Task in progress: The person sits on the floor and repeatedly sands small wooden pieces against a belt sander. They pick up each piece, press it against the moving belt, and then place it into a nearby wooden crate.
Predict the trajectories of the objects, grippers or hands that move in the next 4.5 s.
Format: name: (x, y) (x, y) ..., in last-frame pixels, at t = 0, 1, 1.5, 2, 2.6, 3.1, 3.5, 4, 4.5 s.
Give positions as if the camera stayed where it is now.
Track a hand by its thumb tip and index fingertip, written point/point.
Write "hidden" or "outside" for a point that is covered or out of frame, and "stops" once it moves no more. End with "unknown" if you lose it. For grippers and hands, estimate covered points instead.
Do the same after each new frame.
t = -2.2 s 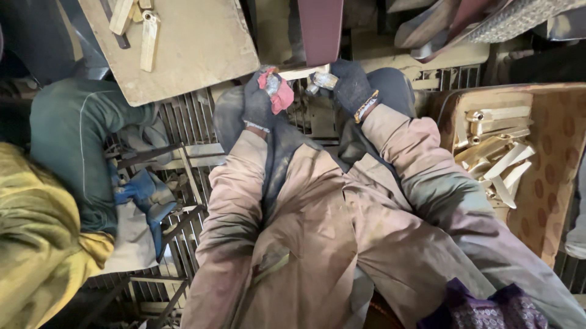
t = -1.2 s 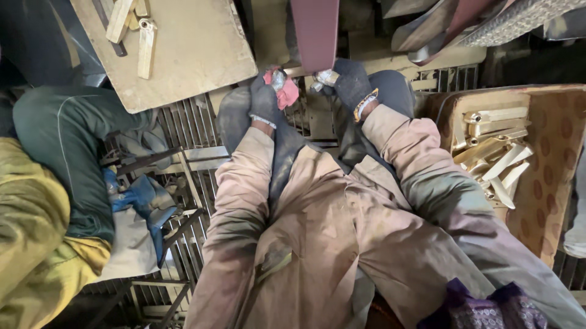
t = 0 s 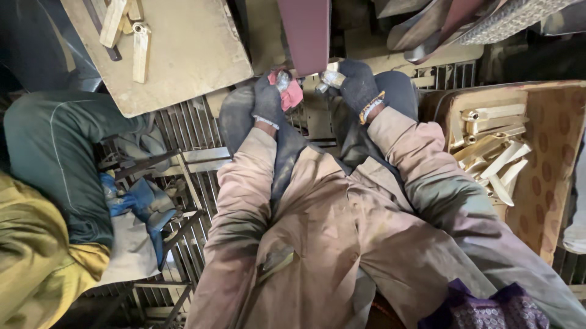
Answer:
brass lever handle: (306, 72) (316, 79) (334, 130) (326, 69) (324, 64) (324, 66) (325, 64) (320, 64) (315, 65)
pink rag: (289, 92) (287, 103) (297, 150) (293, 93) (298, 87) (298, 89) (298, 88) (292, 87) (289, 88)
left hand: (281, 82)/(283, 69) (273, 83)/(283, 84) (300, 140)/(303, 121) (292, 80)/(296, 75) (297, 73)/(297, 66) (295, 75)/(297, 67) (295, 75)/(295, 68) (288, 74)/(289, 67) (284, 80)/(285, 75)
right hand: (324, 73)/(319, 68) (330, 96)/(326, 81) (354, 140)/(348, 118) (346, 81)/(343, 75) (345, 64)/(342, 64) (343, 62)/(339, 60) (341, 60)/(338, 58) (338, 61)/(334, 58) (334, 66)/(332, 60)

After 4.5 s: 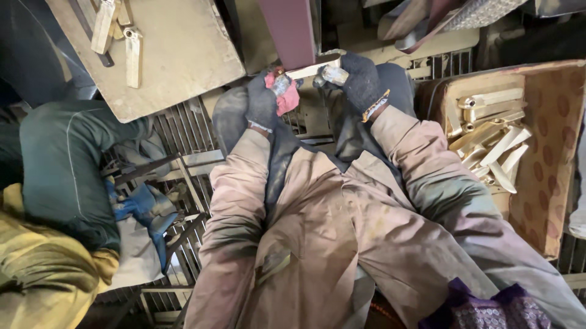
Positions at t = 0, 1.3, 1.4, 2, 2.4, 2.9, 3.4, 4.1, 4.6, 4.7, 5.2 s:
brass lever handle: (309, 70) (353, 135) (353, 136) (361, 139) (482, 155) hidden hidden hidden hidden hidden hidden
brass lever handle: hidden (153, 71) (153, 71) (153, 71) (153, 71) (153, 71) (153, 71) (152, 61) (151, 58) (153, 61) (181, 115)
pink rag: (285, 94) (318, 171) (317, 171) (321, 164) (322, 163) (318, 157) (253, 134) (156, 83) (158, 76) (160, 79) (187, 148)
left hand: (279, 86)/(279, 81) (324, 166)/(325, 152) (321, 156)/(329, 154) (322, 166)/(327, 154) (324, 158)/(325, 150) (320, 153)/(321, 149) (252, 129)/(251, 123) (156, 86)/(149, 79) (160, 82)/(156, 78) (164, 82)/(161, 81) (181, 144)/(181, 127)
right hand: (327, 72)/(325, 66) (382, 113)/(362, 100) (386, 110)/(363, 100) (399, 116)/(375, 101) (543, 142)/(526, 113) (508, 139)/(510, 126) (348, 117)/(339, 103) (339, 99)/(333, 91) (338, 102)/(331, 94) (337, 102)/(330, 94) (348, 104)/(339, 96)

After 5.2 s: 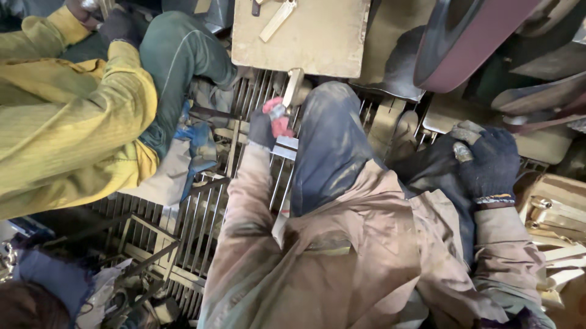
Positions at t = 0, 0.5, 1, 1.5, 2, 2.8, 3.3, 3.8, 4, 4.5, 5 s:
brass lever handle: (292, 88) (363, 145) (409, 169) (412, 135) (400, 98) (395, 94) (401, 96) (414, 97) (417, 97) (431, 123) (407, 126)
pink rag: (277, 117) (318, 159) (355, 170) (363, 146) (356, 115) (358, 112) (366, 111) (374, 112) (376, 113) (382, 126) (361, 133)
left hand: (276, 111)/(283, 98) (321, 147)/(335, 147) (368, 171)/(377, 168) (370, 132)/(382, 123) (360, 95)/(367, 89) (359, 102)/(367, 87) (368, 97)/(375, 86) (378, 97)/(386, 90) (380, 98)/(383, 99) (386, 116)/(399, 110) (362, 120)/(375, 110)
right hand: (458, 148)/(454, 137) (435, 174)/(441, 149) (435, 188)/(427, 167) (431, 149)/(429, 137) (425, 101)/(418, 105) (422, 98)/(419, 100) (429, 98)/(425, 103) (439, 100)/(435, 103) (443, 101)/(438, 102) (455, 136)/(456, 129) (425, 151)/(426, 141)

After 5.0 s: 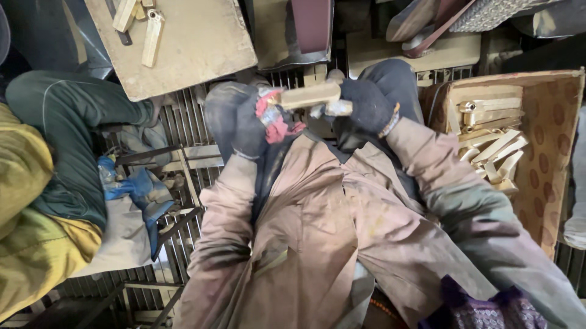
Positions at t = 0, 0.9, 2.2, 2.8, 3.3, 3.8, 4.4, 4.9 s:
brass lever handle: (309, 96) (298, 66) (304, 62) (305, 60) (309, 61) (317, 63) (326, 82) (331, 66)
pink rag: (274, 119) (275, 89) (283, 86) (287, 84) (290, 85) (293, 85) (290, 105) (293, 93)
left hand: (269, 107)/(276, 92) (263, 70)/(273, 68) (276, 71)/(280, 62) (283, 71)/(284, 59) (287, 72)/(287, 61) (288, 74)/(290, 63) (288, 93)/(296, 82) (295, 84)/(297, 70)
right hand: (331, 114)/(329, 104) (312, 66)/(313, 68) (320, 58)/(319, 63) (323, 58)/(322, 61) (327, 58)/(326, 59) (330, 62)/(328, 62) (343, 85)/(346, 77) (346, 72)/(346, 60)

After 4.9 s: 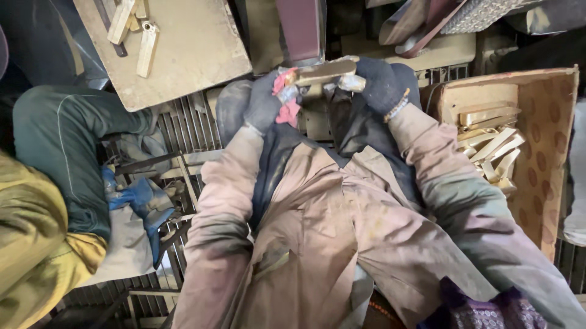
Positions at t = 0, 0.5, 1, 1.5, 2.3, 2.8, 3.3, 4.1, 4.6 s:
brass lever handle: (323, 72) (321, 63) (320, 60) (319, 61) (312, 60) (308, 64) (322, 89) (335, 127) (325, 67)
pink rag: (287, 99) (293, 88) (294, 86) (292, 87) (288, 84) (285, 87) (288, 121) (296, 152) (292, 92)
left hand: (289, 90)/(290, 76) (293, 71)/(295, 64) (294, 60)/(296, 48) (294, 68)/(291, 55) (284, 69)/(288, 62) (280, 70)/(284, 61) (287, 110)/(291, 99) (305, 156)/(302, 134) (291, 75)/(294, 67)
right hand: (338, 80)/(338, 67) (340, 64)/(336, 60) (337, 53)/(334, 57) (335, 56)/(331, 56) (329, 53)/(324, 54) (326, 59)/(322, 54) (340, 89)/(342, 75) (353, 130)/(348, 105) (342, 78)/(345, 72)

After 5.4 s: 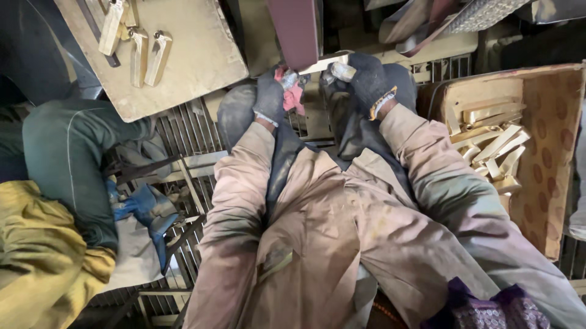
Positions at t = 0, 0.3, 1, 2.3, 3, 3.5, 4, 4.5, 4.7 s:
brass lever handle: (320, 66) (316, 65) (305, 72) (330, 116) (358, 134) (366, 137) (464, 140) hidden hidden
pink rag: (291, 92) (288, 92) (274, 98) (300, 156) (321, 162) (327, 163) (294, 155) (201, 150) (230, 159)
left hand: (286, 72)/(291, 63) (288, 79)/(289, 69) (273, 89)/(276, 74) (299, 142)/(305, 132) (328, 170)/(330, 150) (334, 169)/(338, 149) (298, 152)/(303, 138) (213, 149)/(198, 135) (251, 165)/(220, 142)
right hand: (336, 67)/(332, 66) (337, 69)/(333, 62) (324, 80)/(320, 76) (350, 110)/(358, 101) (393, 117)/(367, 100) (403, 121)/(380, 99) (527, 125)/(509, 107) (503, 151)/(508, 141) (460, 138)/(465, 122)

